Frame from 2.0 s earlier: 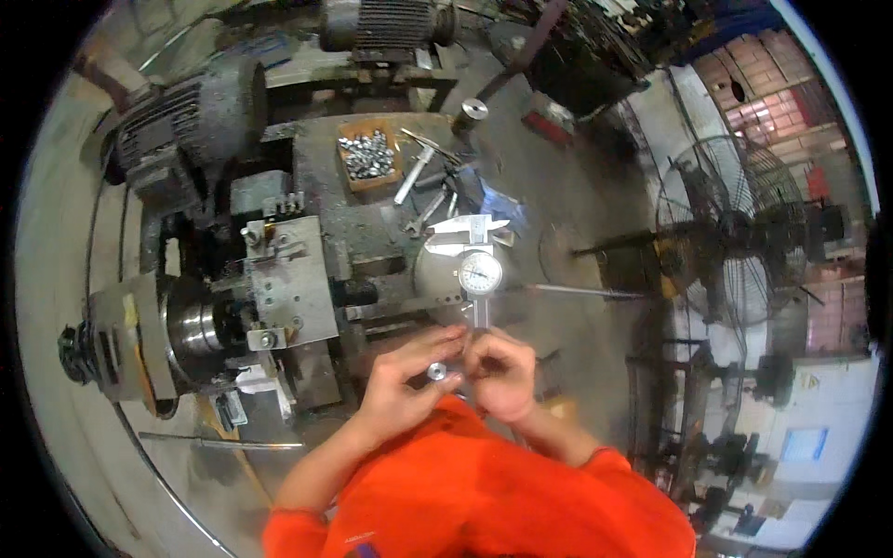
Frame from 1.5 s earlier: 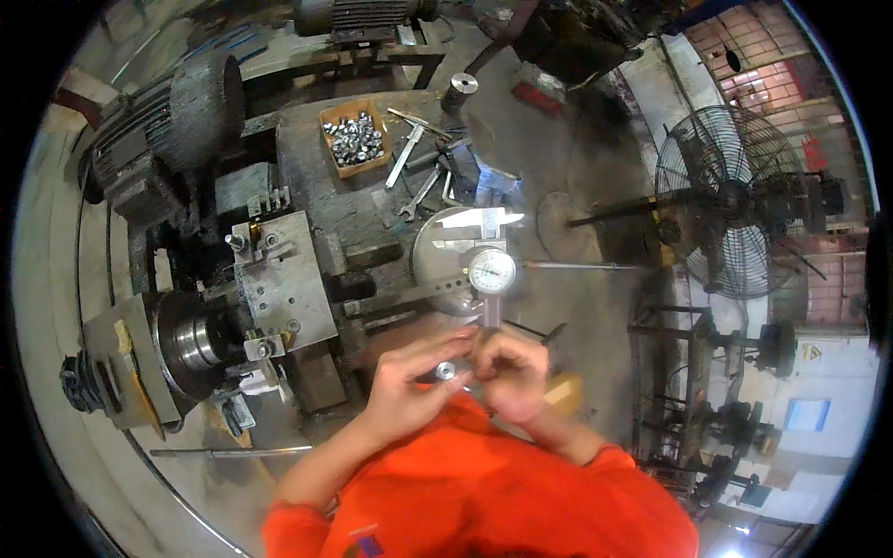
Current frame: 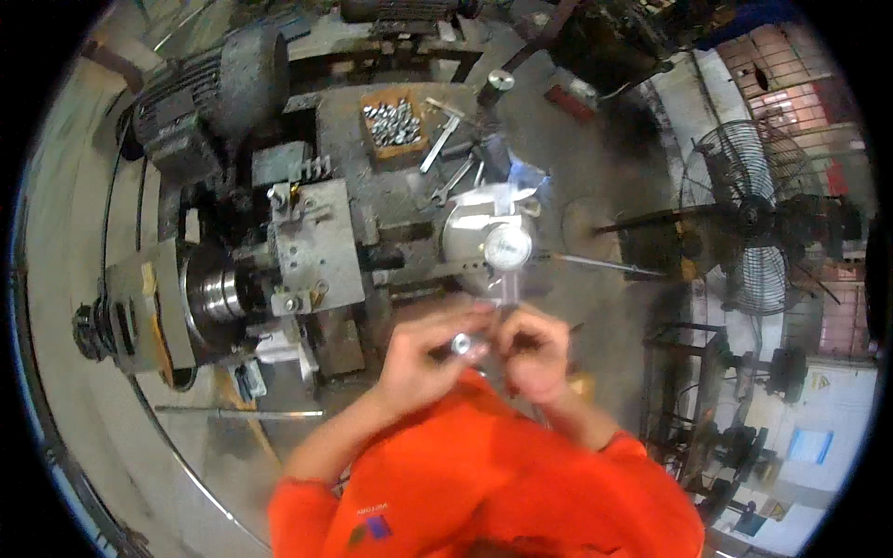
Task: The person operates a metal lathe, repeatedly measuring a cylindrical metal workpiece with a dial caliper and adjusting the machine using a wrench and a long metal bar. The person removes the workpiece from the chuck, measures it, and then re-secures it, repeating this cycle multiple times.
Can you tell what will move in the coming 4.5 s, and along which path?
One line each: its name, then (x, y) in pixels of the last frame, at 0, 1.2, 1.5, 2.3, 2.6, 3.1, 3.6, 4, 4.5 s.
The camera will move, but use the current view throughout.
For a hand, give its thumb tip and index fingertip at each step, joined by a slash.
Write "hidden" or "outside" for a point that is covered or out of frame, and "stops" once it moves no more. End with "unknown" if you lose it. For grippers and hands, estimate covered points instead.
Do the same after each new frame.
dial caliper: (508, 259) (511, 128) (488, 139) (471, 135) (463, 131) (463, 129) (459, 139) stops
small cylindrical metal workpiece: (460, 343) (410, 277) (401, 275) (383, 295) (374, 310) (368, 311) (362, 342) (325, 313) (284, 277)
left hand: (483, 349)/(484, 322) (439, 276)/(426, 255) (431, 271)/(414, 252) (408, 287)/(390, 276) (403, 296)/(372, 287) (392, 309)/(379, 306) (375, 353)/(336, 322) (351, 384)/(328, 337) (208, 451)/(185, 433)
right hand: (502, 350)/(508, 349) (528, 165)/(522, 170) (503, 162)/(500, 168) (473, 145)/(473, 153) (460, 141)/(459, 148) (457, 154)/(462, 153) (433, 222)/(419, 218) (380, 388)/(363, 384) (283, 296)/(280, 288)

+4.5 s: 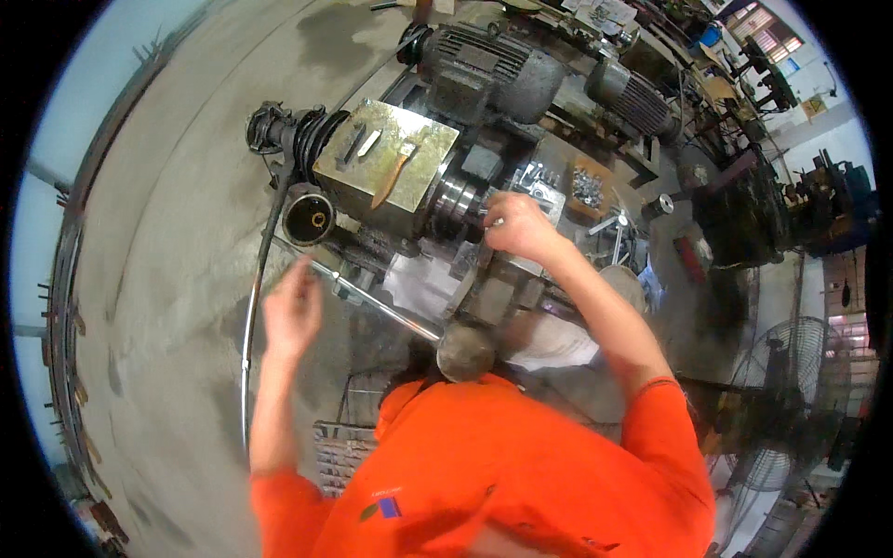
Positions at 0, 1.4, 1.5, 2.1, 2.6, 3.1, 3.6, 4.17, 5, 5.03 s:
small cylindrical metal workpiece: (495, 222) hidden hidden (498, 219) (469, 208) stops
long steel chuck clamping lever: (253, 307) (261, 292) (256, 287) (218, 263) stops
steel cross-slide lever with round hub: (363, 296) (363, 296) (363, 296) (363, 296) (352, 292) (346, 294) (340, 291) (318, 304) (333, 297) (330, 301)
steel carriage feed lever: hidden hidden hidden (659, 367) (675, 357) (664, 378) (627, 413) (617, 421) (665, 358) (665, 355)
lathe tool slide block: (537, 202) (537, 202) (537, 202) (537, 202) (537, 202) (512, 224) (510, 223) (500, 227) (492, 228) (491, 229)
left hand: (314, 289)/(310, 259) (253, 361)/(250, 349) (235, 358)/(232, 348) (219, 291)/(213, 272) (319, 272)/(319, 278) (323, 268)/(321, 275) (309, 264)/(313, 269) (334, 302)/(330, 295) (318, 271)/(320, 283) (315, 275)/(317, 288)
right hand: (494, 231)/(491, 225) (470, 215)/(478, 213) (476, 220)/(483, 218) (488, 225)/(493, 214) (630, 349)/(634, 338) (655, 384)/(663, 370) (621, 417)/(633, 411) (610, 422)/(616, 422) (661, 367)/(667, 356) (662, 365)/(668, 354)

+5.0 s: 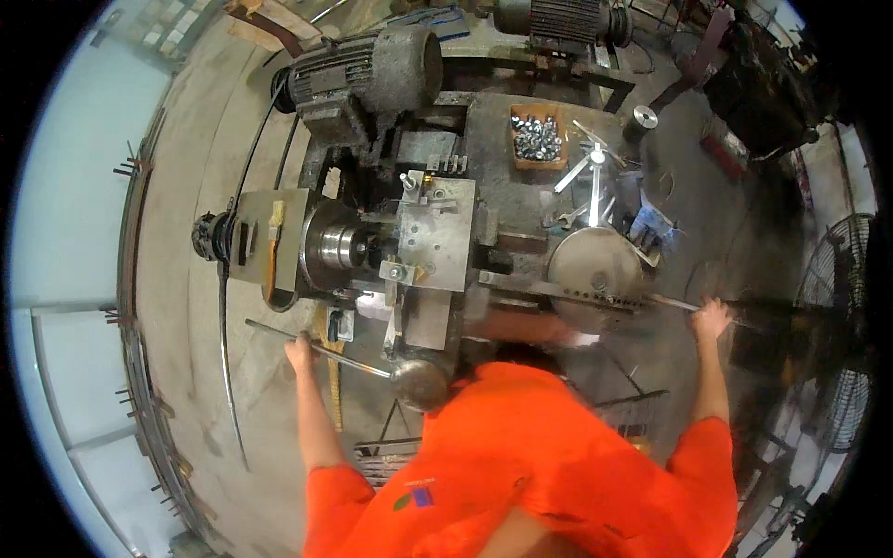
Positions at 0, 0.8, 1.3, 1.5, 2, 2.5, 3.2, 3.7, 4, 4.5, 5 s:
steel cross-slide lever with round hub: (320, 349) (349, 376) stops
steel carriage feed lever: (699, 310) (739, 269) stops
left hand: (303, 330)/(309, 340) (346, 219)/(349, 214) (434, 194)/(424, 194) (435, 198)/(423, 197) (435, 196)/(427, 196) (435, 196)/(427, 196) (426, 198)/(418, 198) (425, 197)/(417, 198) (426, 195)/(417, 197) stops
right hand: (701, 319)/(707, 303) (670, 249)/(668, 225) (494, 180)/(451, 160) (477, 180)/(437, 169) (476, 186)/(443, 177) (466, 186)/(445, 178) (587, 194)/(580, 171) (618, 210)/(614, 202) (576, 208)/(575, 201) (591, 200)/(587, 194) (599, 199)/(583, 172)

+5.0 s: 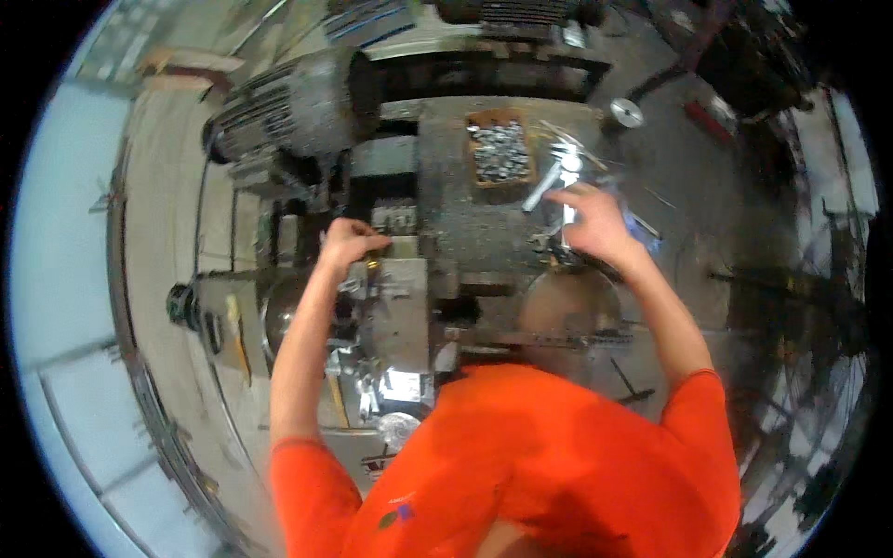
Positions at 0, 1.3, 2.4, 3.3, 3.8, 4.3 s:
blue cloth glove: (639, 230) (639, 230) (617, 209) (617, 171) stops
thin metal wrench: hidden hidden hidden hidden (625, 227) (559, 173)
right hand: (569, 231)/(550, 201) (388, 249)/(373, 236) (611, 245)/(615, 235) (627, 250)/(631, 247) (637, 243)/(642, 243) (589, 222)/(555, 203)

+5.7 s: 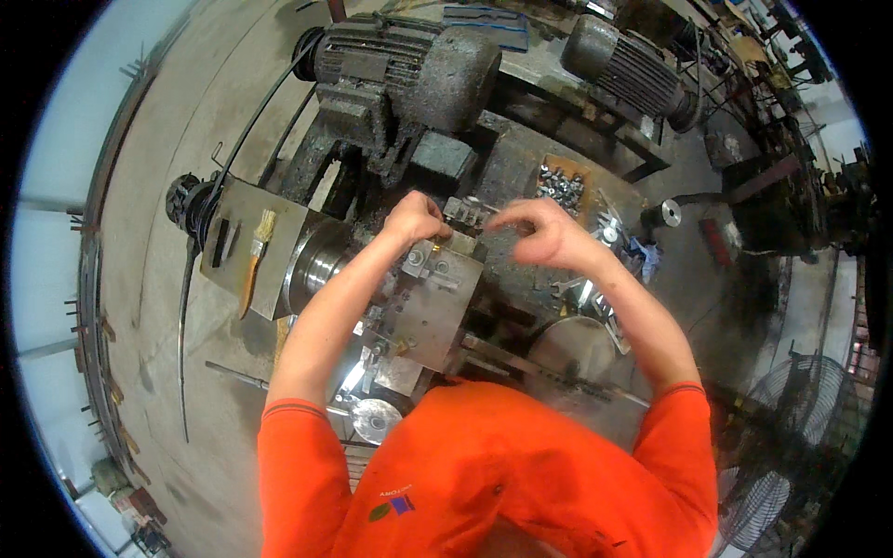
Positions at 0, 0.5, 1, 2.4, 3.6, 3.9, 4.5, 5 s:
thin metal wrench: (488, 208) (499, 224) (499, 226) (461, 224) stops
right hand: (518, 249)/(499, 229) (524, 253)/(513, 240) (520, 254)/(510, 241) (482, 253)/(489, 244) (479, 246)/(482, 239) (450, 243)/(453, 239) (480, 249)/(474, 243) (484, 249)/(486, 243)

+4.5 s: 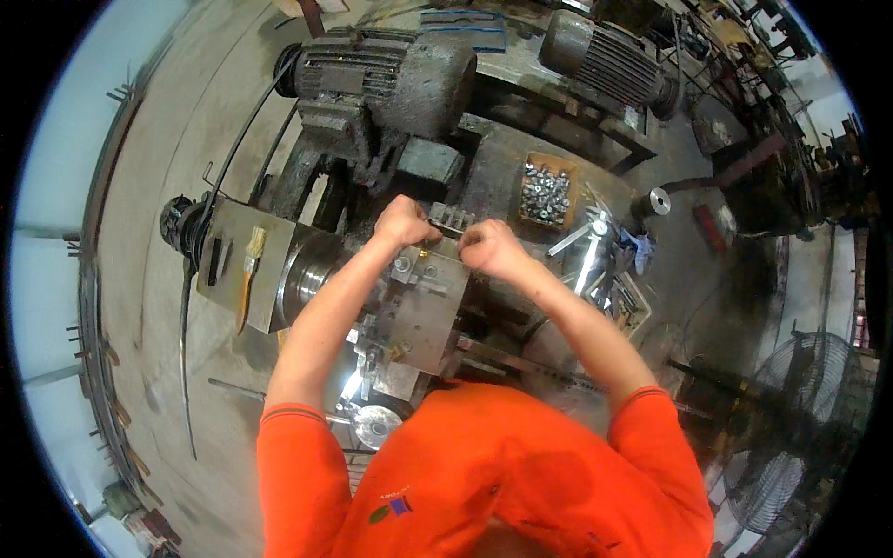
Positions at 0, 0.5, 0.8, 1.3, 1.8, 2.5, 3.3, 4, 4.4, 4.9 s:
steel cross-slide lever with round hub: (257, 393) (257, 393) (257, 393) (257, 393) (257, 393) (257, 393) (257, 393) (257, 393) (282, 387) (275, 361)
steel carriage feed lever: (651, 396) (651, 396) (651, 396) (651, 396) (651, 396) (651, 396) (651, 396) (651, 396) (652, 402) (616, 441)
lathe tool slide block: (421, 310) (421, 310) (421, 310) (421, 310) (421, 310) (421, 310) (421, 310) (421, 310) (419, 290) (419, 277)
thin metal wrench: (449, 230) (444, 226) (440, 226) (434, 226) (469, 235) (428, 221) (528, 233) (619, 313) hidden hidden
left hand: (435, 238)/(418, 229) (433, 237)/(421, 227) (429, 223)/(416, 221) (430, 235)/(416, 227) (434, 237)/(418, 229) (428, 233)/(415, 225) (428, 230)/(411, 218) (274, 403)/(275, 394) (261, 355)/(266, 358) (263, 347)/(265, 344)
right hand: (469, 251)/(463, 246) (472, 251)/(474, 245) (439, 244)/(441, 240) (451, 246)/(456, 240) (486, 263)/(488, 256) (450, 248)/(455, 243) (537, 268)/(536, 259) (625, 334)/(625, 326) (649, 407)/(656, 391) (612, 449)/(628, 440)

